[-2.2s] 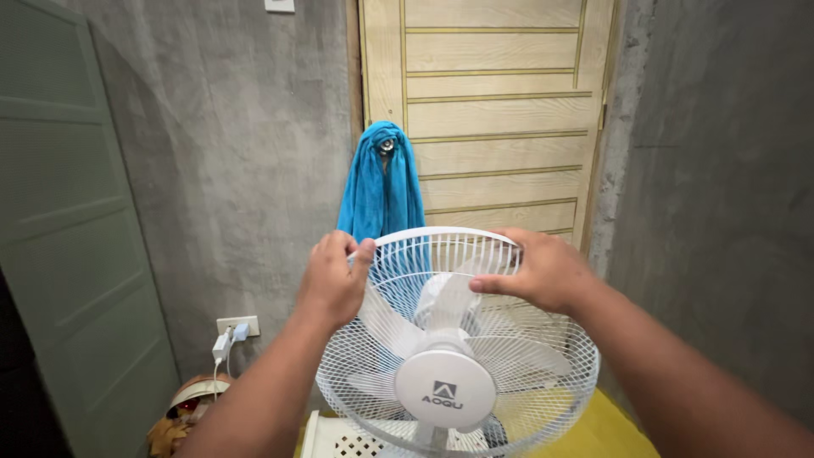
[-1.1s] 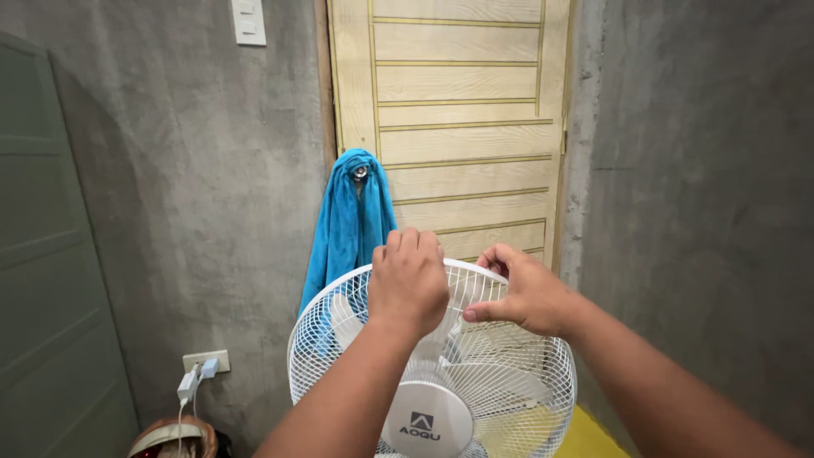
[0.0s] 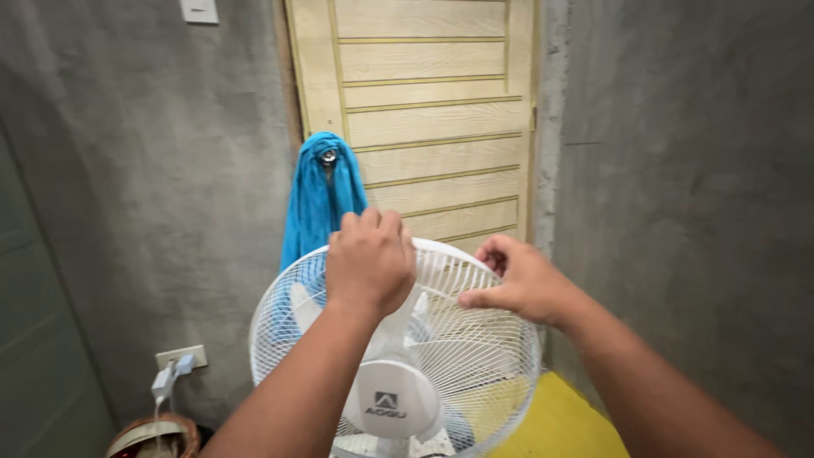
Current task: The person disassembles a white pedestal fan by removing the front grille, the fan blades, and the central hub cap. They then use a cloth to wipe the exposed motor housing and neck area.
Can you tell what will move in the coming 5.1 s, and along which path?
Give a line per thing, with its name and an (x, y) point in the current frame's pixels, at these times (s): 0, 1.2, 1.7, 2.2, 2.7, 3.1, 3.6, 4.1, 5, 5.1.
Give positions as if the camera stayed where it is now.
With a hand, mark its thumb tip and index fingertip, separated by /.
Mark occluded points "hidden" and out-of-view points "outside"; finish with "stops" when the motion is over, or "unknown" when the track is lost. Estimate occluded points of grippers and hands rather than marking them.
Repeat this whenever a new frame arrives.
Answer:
white front fan grille with logo: (390, 379) (408, 377) (418, 378) stops
white pedestal fan body: (401, 331) (421, 339) (431, 350) (429, 356) (433, 360) (433, 365) (426, 363) stops
left hand: (412, 239)/(400, 235) (451, 248)/(438, 245) (468, 254)/(447, 250) (466, 255)/(448, 256) (502, 307)/(488, 260) (504, 354)/(494, 268) (502, 351)/(488, 267) stops
right hand: (462, 303)/(476, 268) (475, 322)/(500, 289) (472, 325)/(502, 288) (491, 342)/(524, 314) (502, 345)/(522, 315) (512, 364)/(532, 337) (510, 381)/(532, 355) (508, 381)/(538, 358) (511, 402)/(535, 384) (512, 403)/(535, 386)

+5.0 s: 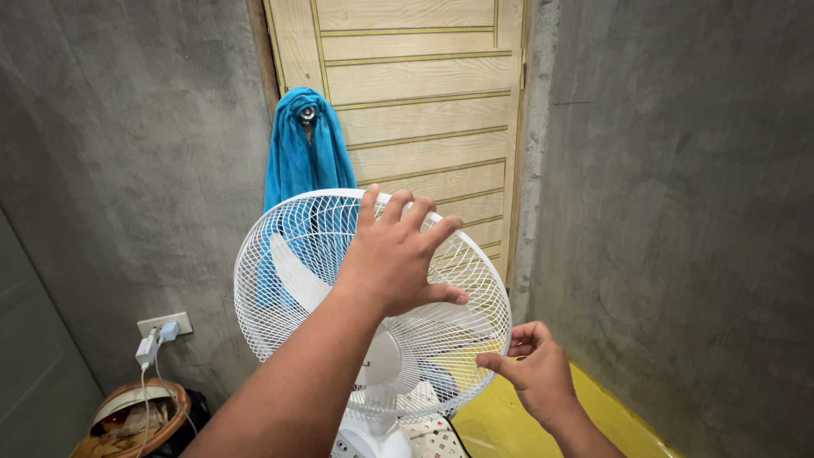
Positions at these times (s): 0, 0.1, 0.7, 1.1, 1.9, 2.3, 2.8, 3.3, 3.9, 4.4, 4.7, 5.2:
white front fan grille with logo: (385, 341) (386, 341) (383, 342) (383, 342) (391, 309) (373, 319) (350, 321) (359, 310) (378, 316) (380, 310) (384, 308) (380, 316)
white pedestal fan body: (392, 319) (392, 319) (390, 319) (392, 320) (401, 288) (394, 287) (395, 282) (399, 275) (410, 279) stops
left hand: (468, 306)/(455, 220) (468, 304)/(455, 219) (465, 300)/(452, 217) (466, 299)/(449, 217) (421, 306)/(401, 262) (336, 416)/(352, 430) (342, 433)/(374, 426) (351, 437)/(375, 437) (361, 433)/(365, 428) (359, 436)/(358, 440) (361, 434)/(360, 436) (347, 433)/(349, 431)
right hand: (480, 356)/(505, 339) (481, 358)/(505, 341) (480, 372)/(499, 353) (475, 384)/(491, 366) (481, 382)/(494, 372) (484, 418)/(483, 407) (466, 438)/(470, 421) (467, 428)/(469, 423) (456, 439)/(462, 421) stops

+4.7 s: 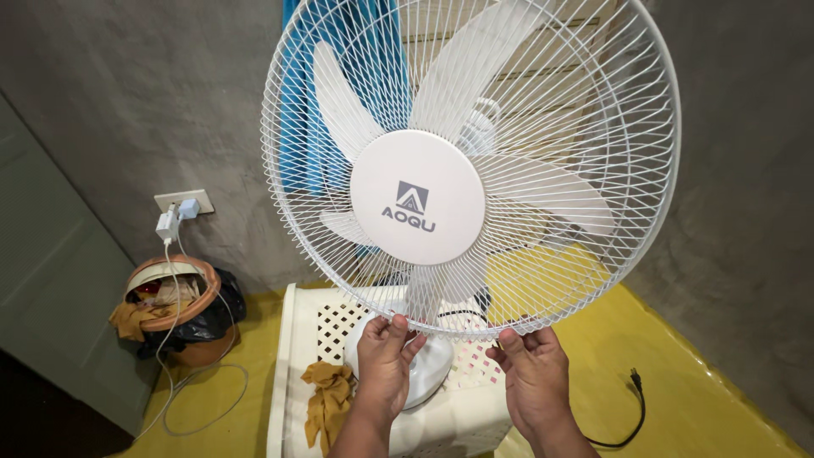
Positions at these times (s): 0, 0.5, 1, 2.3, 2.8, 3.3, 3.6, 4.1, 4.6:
white front fan grille with logo: (430, 184) (423, 195) (426, 200) (440, 203) (443, 204) (437, 203) (435, 207) (610, 393) (610, 393)
white pedestal fan body: (473, 140) (467, 140) (465, 144) (465, 148) (471, 149) (462, 145) (458, 145) (444, 153) (435, 152)
left hand: (400, 315)/(397, 316) (384, 313)/(385, 310) (335, 279)/(349, 276) (302, 255)/(307, 257) (282, 227)/(294, 224) (278, 198)/(273, 191) (276, 200)/(272, 192) (291, 159)/(266, 122) (290, 135)/(229, 80)
right hand: (509, 330)/(512, 315) (506, 329)/(513, 317) (507, 329)/(519, 314) (512, 324)/(519, 309) (516, 325)/(532, 308) (512, 323)/(526, 310) (565, 294)/(624, 260) (535, 88)/(599, 10) (518, 42)/outside

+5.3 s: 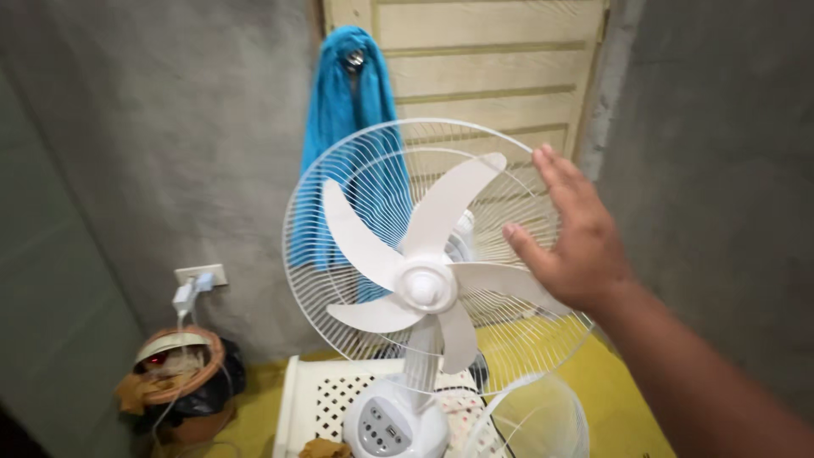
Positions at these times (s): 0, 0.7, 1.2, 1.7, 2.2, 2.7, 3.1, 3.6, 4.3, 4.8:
white pedestal fan body: (439, 274) (439, 271) (430, 279) (427, 288) (425, 280) stops
left hand: (425, 448)/(409, 422) (380, 379)/(382, 373) (345, 368)/(349, 374) (309, 324)/(286, 309) (305, 357)/(277, 321) (283, 362)/(256, 328) (281, 362)/(256, 331) (257, 371)/(232, 342) (269, 361)/(245, 337) (296, 355)/(298, 354)
right hand: (508, 229)/(540, 150) (573, 295)/(560, 288) (570, 277)/(545, 289) (560, 279)/(557, 282) (537, 299)/(553, 272) (523, 316)/(537, 283) (522, 333)/(526, 310) (489, 323)/(490, 308) (497, 336)/(492, 321) (479, 309)/(480, 313)

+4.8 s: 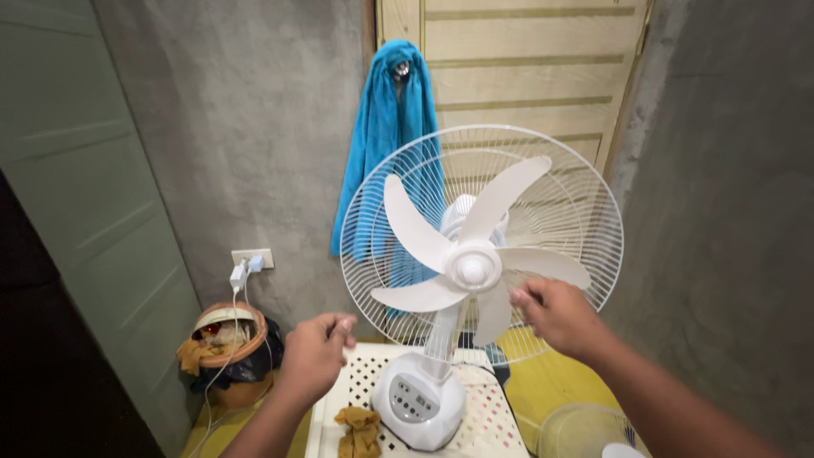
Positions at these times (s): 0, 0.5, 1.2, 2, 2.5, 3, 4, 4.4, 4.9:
white pedestal fan body: (467, 277) (467, 277) (468, 227) (498, 234) stops
white five-blade fan propeller: (473, 266) (473, 266) (467, 255) (481, 251) (477, 248) (475, 253) (479, 261) stops
white central hub cap: (473, 271) (473, 271) (473, 271) (482, 257) (477, 258) (475, 261) (475, 269) stops
left hand: (351, 324)/(351, 325) (353, 236)/(331, 203) (340, 215)/(328, 214) (472, 263)/(449, 249) (482, 268)/(463, 275) (485, 270)/(457, 279) (475, 284)/(459, 290) (489, 281)/(456, 286) (487, 279)/(460, 294)
right hand: (514, 300)/(514, 305) (532, 247)/(534, 217) (511, 263)/(521, 236) (509, 254)/(502, 240) (505, 265)/(501, 250) (489, 268)/(503, 265) (493, 276)/(502, 271) (492, 277)/(505, 274) (506, 322)/(489, 310)

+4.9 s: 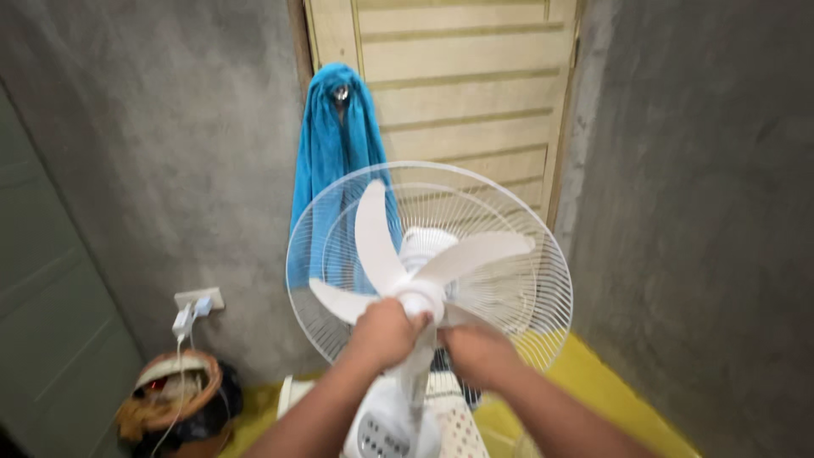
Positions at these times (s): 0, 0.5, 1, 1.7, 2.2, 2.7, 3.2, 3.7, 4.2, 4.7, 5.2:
left hand: (429, 312)/(405, 330) (425, 301)/(418, 334) (418, 302)/(420, 333) (415, 303)/(411, 333) (423, 313)/(403, 323) (421, 305)/(415, 339) (405, 320)/(403, 306) (396, 326)/(398, 311) (404, 323)/(400, 303) (407, 318)/(401, 309) (404, 311)/(396, 314)
right hand: (454, 353)/(438, 342) (450, 317)/(456, 313) (449, 309)/(453, 304) stops

